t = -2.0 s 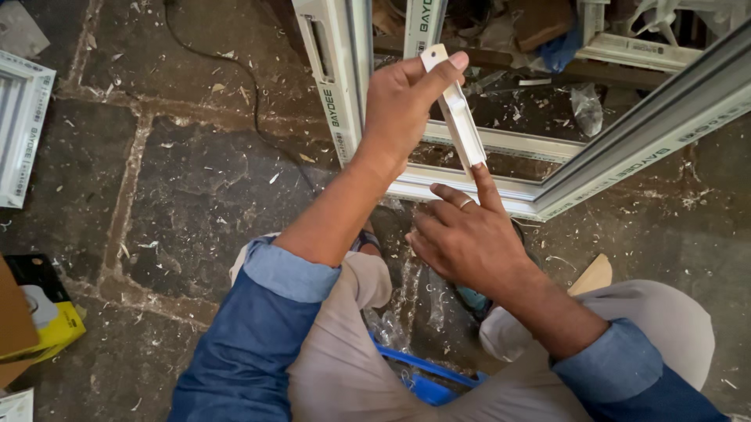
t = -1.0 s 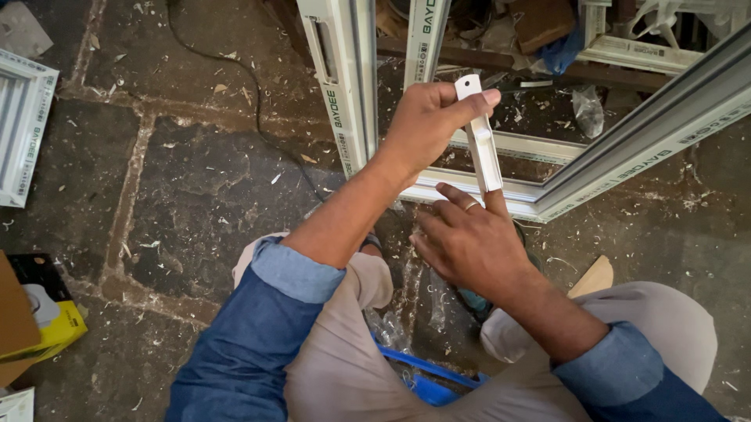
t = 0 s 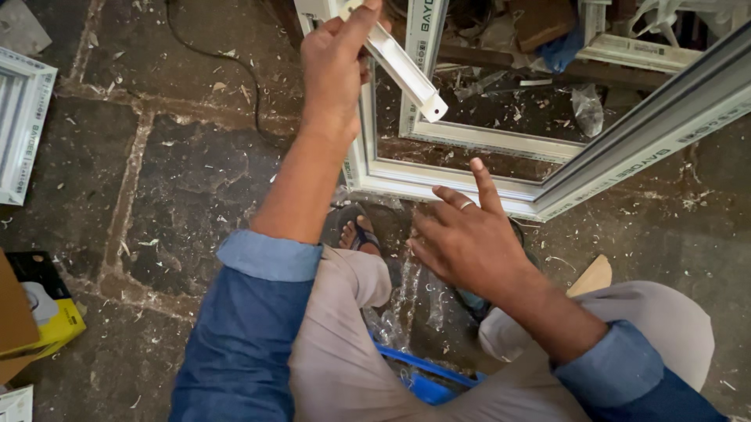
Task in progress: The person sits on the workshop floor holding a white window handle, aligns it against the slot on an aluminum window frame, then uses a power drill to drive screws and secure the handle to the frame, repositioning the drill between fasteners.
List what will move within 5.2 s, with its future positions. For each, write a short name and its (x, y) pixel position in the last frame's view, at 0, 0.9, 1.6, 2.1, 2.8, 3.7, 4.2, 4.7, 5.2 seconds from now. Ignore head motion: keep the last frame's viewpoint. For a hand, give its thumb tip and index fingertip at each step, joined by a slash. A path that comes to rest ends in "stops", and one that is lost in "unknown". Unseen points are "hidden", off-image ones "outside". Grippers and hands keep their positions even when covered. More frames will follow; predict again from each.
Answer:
white window handle: (393, 59) (455, 111) (480, 134) (476, 126) (425, 83) (463, 118) (477, 135) (473, 128) (397, 67)
left hand: (381, 7)/(387, 34) (457, 64)/(456, 88) (492, 99)/(484, 121) (484, 88)/(478, 111) (415, 34)/(419, 56) (467, 74)/(466, 97) (488, 98)/(481, 122) (481, 86)/(477, 110) (378, 10)/(387, 38)

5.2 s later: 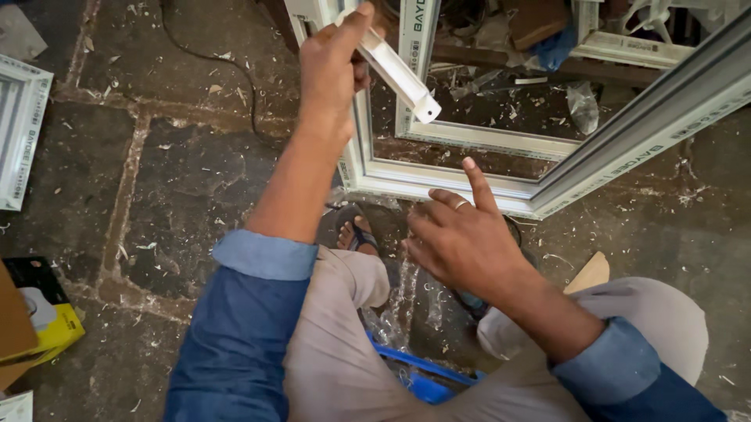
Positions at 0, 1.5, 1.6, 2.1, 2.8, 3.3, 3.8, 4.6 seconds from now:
white window handle: (390, 67) (468, 139) (467, 135) (468, 130) (467, 124) (418, 79) (421, 88) (429, 106)
left hand: (370, 11)/(379, 38) (482, 106)/(464, 131) (479, 98)/(466, 126) (475, 90)/(468, 117) (471, 82)/(466, 109) (400, 24)/(408, 48) (404, 32)/(408, 60) (419, 54)/(425, 81)
right hand: (409, 244)/(416, 219) (407, 252)/(413, 227) (407, 248)/(412, 223) (406, 248)/(409, 219) (409, 239)/(415, 216) (403, 240)/(408, 215) (431, 201)/(449, 138) (429, 204)/(449, 141)

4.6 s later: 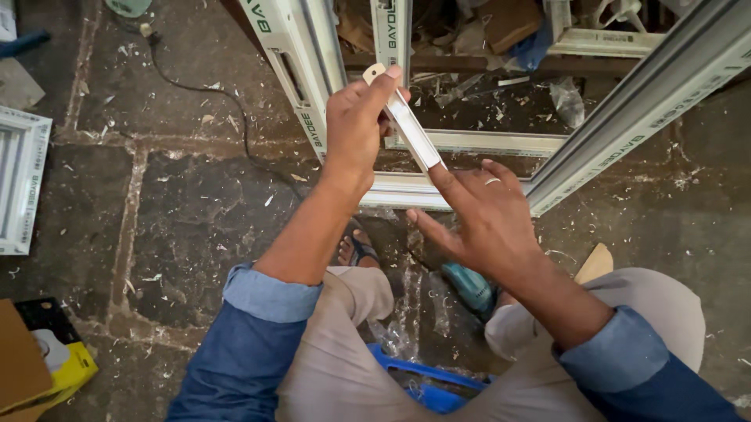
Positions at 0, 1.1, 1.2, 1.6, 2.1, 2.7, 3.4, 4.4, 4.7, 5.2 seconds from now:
white window handle: (406, 121) (410, 120) (414, 124) (444, 140) (443, 136) (431, 122) (424, 124) (379, 99) (419, 125) (443, 144)
left hand: (391, 73)/(401, 97) (393, 70)/(404, 93) (399, 76)/(406, 99) (437, 98)/(440, 121) (437, 93)/(442, 116) (419, 79)/(426, 95) (409, 76)/(419, 100) (359, 51)/(369, 64) (410, 79)/(417, 100) (446, 106)/(447, 120)
right hand: (416, 215)/(429, 153) (404, 245)/(405, 226) (403, 245)/(403, 227) (403, 248)/(409, 228) (399, 252)/(404, 230) (403, 250)/(404, 227) (398, 249)/(398, 234) (403, 254)/(403, 234) (402, 255)/(400, 236) (398, 258)/(401, 239)

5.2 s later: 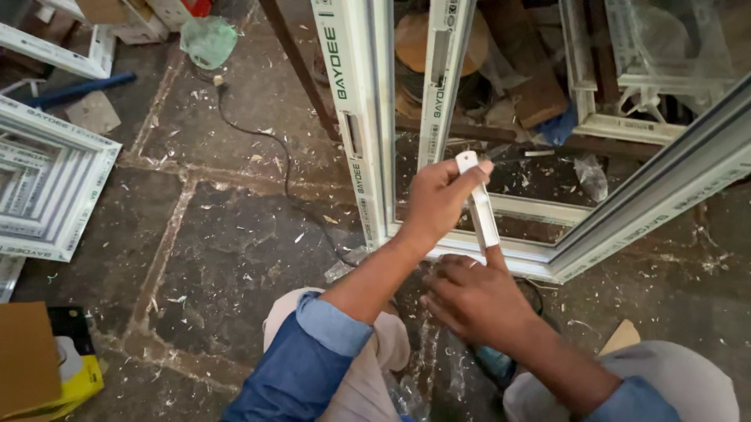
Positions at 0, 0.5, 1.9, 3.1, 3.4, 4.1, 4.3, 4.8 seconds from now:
white window handle: (479, 202) (478, 204) (458, 184) (501, 216) (506, 218) (486, 227) stops
left hand: (485, 170)/(484, 181) (480, 169)/(481, 185) (440, 143)/(450, 150) (500, 192)/(483, 203) (352, 102)/(348, 101) (355, 121)/(356, 121) (350, 118)/(352, 121) (352, 115)/(355, 122)
right hand: (428, 303)/(432, 285) (430, 306)/(434, 287) (430, 294)/(430, 273) (514, 213)/(498, 221) (513, 215)/(503, 218) (494, 228)/(483, 224) stops

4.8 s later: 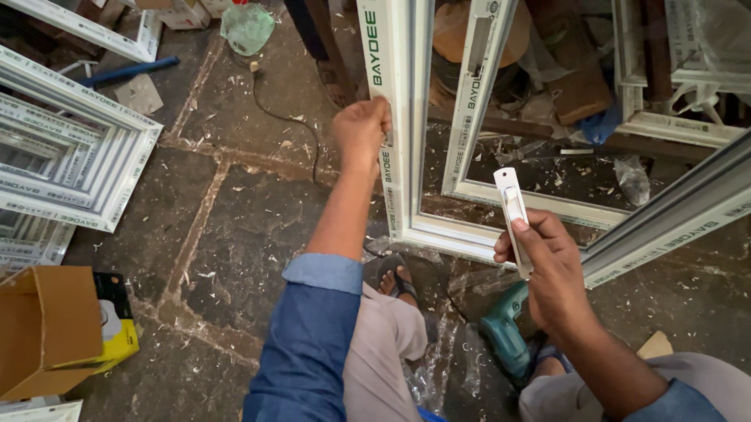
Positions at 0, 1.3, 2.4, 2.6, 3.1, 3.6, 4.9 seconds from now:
white window handle: (515, 223) (521, 215) (534, 215) (533, 217) (530, 218) (529, 218) (516, 210)
left hand: (385, 103)/(387, 110) (402, 135)/(379, 142) (385, 102)/(376, 95) (382, 101)/(377, 95) (387, 102)/(373, 104) (386, 105)/(373, 104) (391, 114)/(366, 99)
right hand: (522, 223)/(509, 218) (500, 234)/(516, 217) (530, 216)/(528, 211) (529, 218)/(527, 210) (524, 219)/(522, 214) (523, 219)/(522, 213) (499, 223)/(509, 212)

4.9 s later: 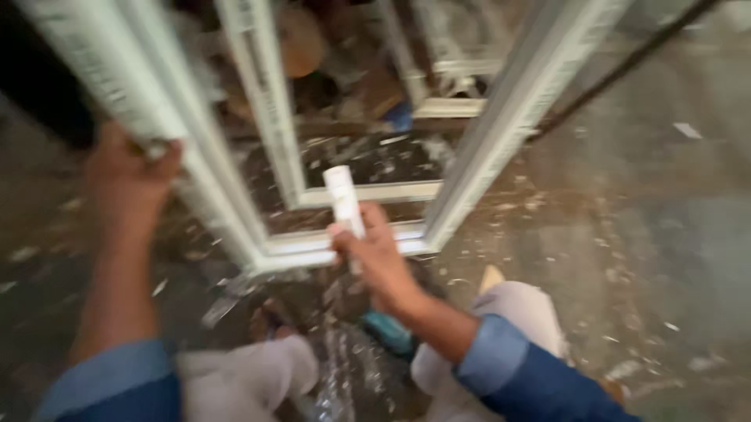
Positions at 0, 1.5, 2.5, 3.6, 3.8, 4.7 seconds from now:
white window handle: (345, 213) (343, 218) (353, 215) (566, 119) hidden hidden
large white window frame: (340, 123) (340, 123) (340, 123) (347, 149) (345, 149) (367, 140)
left hand: (183, 146)/(143, 134) (166, 140)/(148, 133) (152, 135)/(147, 127) (188, 122)/(130, 95) (164, 93)/(131, 88) (210, 104)/(185, 84)
right hand: (334, 231)/(341, 217) (334, 228)/(335, 213) (354, 218)/(348, 207) (565, 99)/(561, 91) (556, 92)/(536, 78) (566, 89)/(543, 66)

